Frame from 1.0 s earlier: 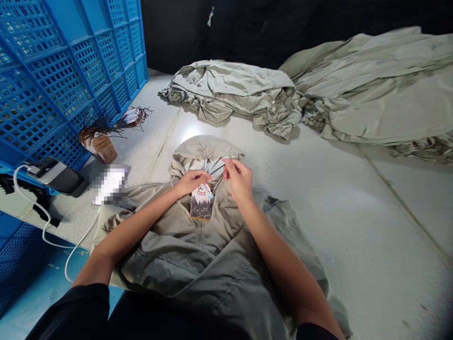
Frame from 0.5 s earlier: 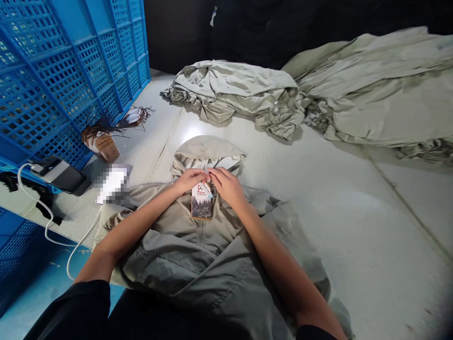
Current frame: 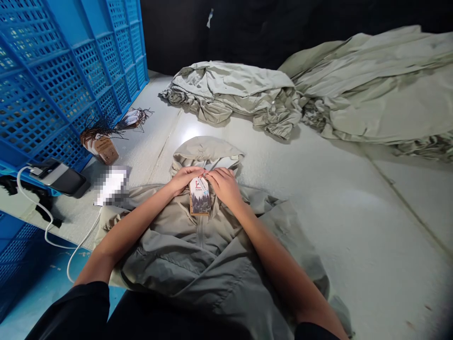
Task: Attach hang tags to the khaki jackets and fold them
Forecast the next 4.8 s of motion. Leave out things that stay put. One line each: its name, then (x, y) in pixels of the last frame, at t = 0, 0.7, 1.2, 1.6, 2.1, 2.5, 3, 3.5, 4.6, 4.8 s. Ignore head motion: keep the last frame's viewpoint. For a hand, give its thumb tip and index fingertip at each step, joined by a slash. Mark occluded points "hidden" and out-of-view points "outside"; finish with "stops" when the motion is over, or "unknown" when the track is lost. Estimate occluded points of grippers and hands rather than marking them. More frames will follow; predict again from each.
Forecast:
left hand: (206, 171)/(207, 173) (209, 180)/(210, 181) (206, 174)/(207, 178) stops

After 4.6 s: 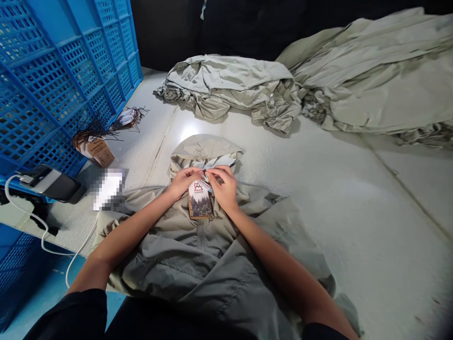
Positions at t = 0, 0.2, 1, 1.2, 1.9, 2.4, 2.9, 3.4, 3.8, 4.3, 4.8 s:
left hand: (204, 172)/(204, 173) (204, 174)/(204, 172) (205, 175)/(204, 178) (206, 176)/(204, 177) (205, 176)/(204, 179) (204, 175)/(203, 180) (204, 177)/(204, 180) (174, 179)/(172, 169) (155, 182)/(141, 168) (155, 183)/(141, 168) (155, 183)/(145, 169)
right hand: (209, 173)/(205, 172) (209, 173)/(206, 172) (209, 172)/(206, 171) (208, 174)/(205, 172) (208, 174)/(207, 176) (206, 176)/(204, 174) (207, 175)/(206, 175) (199, 180)/(198, 181) (193, 183)/(192, 186) stops

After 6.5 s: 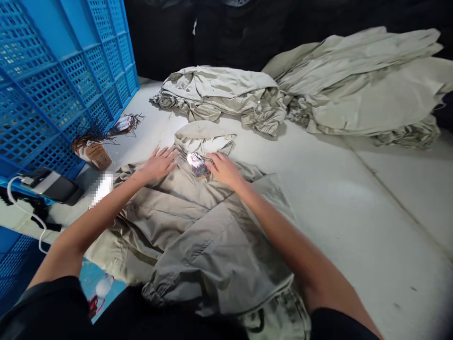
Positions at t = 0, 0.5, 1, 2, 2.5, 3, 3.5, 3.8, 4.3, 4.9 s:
khaki hooded jacket: (198, 229) (204, 235) (203, 235) (206, 230) (211, 224) (212, 231) stops
printed hang tag with string: (197, 164) (212, 158) stops
left hand: (175, 165)/(177, 155) (166, 202)/(170, 187) (174, 199)/(176, 192) (157, 163)/(152, 161) (169, 187)/(170, 177) (161, 197)/(164, 187) (135, 214)/(125, 195) (132, 216)/(118, 196) (134, 212)/(120, 190) (133, 212)/(120, 188)
right hand: (208, 164)/(206, 157) (225, 215)/(218, 201) (191, 234)/(187, 226) (264, 183)/(274, 180) (246, 180)/(250, 169) (199, 202)/(199, 189) (170, 210)/(167, 197) stops

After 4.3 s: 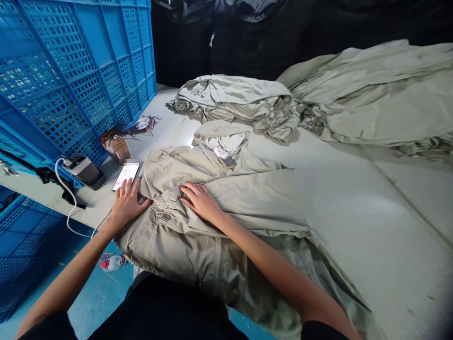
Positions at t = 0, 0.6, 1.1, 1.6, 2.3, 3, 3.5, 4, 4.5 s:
left hand: (150, 200)/(138, 179) (149, 199)/(139, 178) (149, 198)/(140, 176) (149, 196)/(140, 173) (142, 194)/(143, 175) (154, 187)/(146, 170) (151, 186)/(137, 167) (151, 186)/(138, 167) (179, 203)/(180, 184)
right hand: (181, 199)/(179, 190) (181, 199)/(179, 190) (181, 199)/(178, 190) (181, 199)/(179, 190) (181, 199)/(179, 190) (181, 199)/(179, 190) (181, 199)/(179, 190) (181, 199)/(179, 190) (199, 186)/(195, 177)

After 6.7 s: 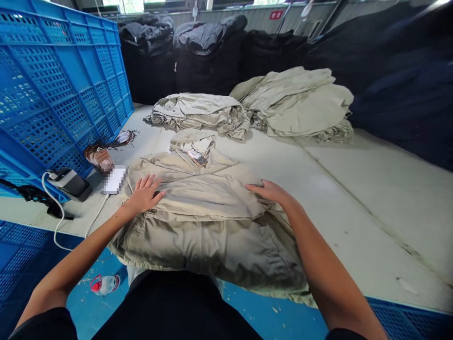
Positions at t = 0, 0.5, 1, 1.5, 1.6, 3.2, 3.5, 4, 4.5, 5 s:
khaki hooded jacket: (203, 207) (202, 206) (204, 205) (234, 205) (253, 209) (364, 232) (380, 230) (394, 225) (408, 223) (417, 219)
left hand: (163, 194)/(161, 181) (161, 189)/(155, 175) (168, 188)/(163, 177) (194, 192)/(187, 178) (213, 193)/(205, 179) (336, 244)/(321, 249) (338, 231)/(325, 237) (310, 148)/(293, 154) (310, 136)/(304, 131) (312, 134)/(306, 136)
right hand: (246, 186)/(252, 186) (245, 190)/(253, 192) (248, 187)/(253, 188) (295, 196)/(303, 199) (322, 201)/(328, 204) outside outside (354, 146)/(353, 148) (381, 154)/(376, 153) (370, 141)/(359, 142)

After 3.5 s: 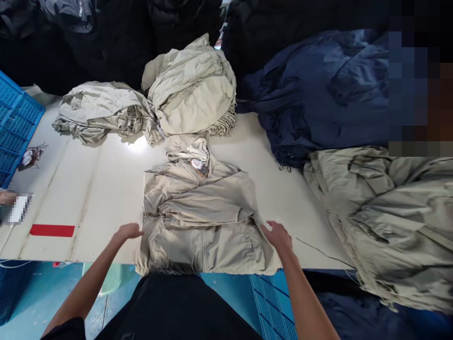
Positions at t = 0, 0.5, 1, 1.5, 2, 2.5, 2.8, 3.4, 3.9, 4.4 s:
printed hang tag with string: (200, 166) (200, 166) (200, 166) (200, 166) (200, 166) (201, 168) (199, 171) (198, 176) (201, 171) (201, 171)
left hand: (144, 229)/(140, 232) (174, 156)/(168, 159) (181, 141)/(181, 135) (182, 139)/(182, 139) (179, 151)/(181, 151) (197, 168)/(199, 163) (197, 167)/(199, 165) (193, 175)/(198, 174) (125, 207)/(131, 203) (67, 227)/(71, 221)
right hand: (261, 224)/(265, 222) (207, 149)/(212, 147) (228, 151)/(230, 148) (220, 142)/(218, 141) (229, 156)/(226, 152) (205, 164)/(204, 163) (203, 165)/(204, 167) (205, 175)/(205, 177) (145, 196)/(145, 192) (94, 216)/(95, 211)

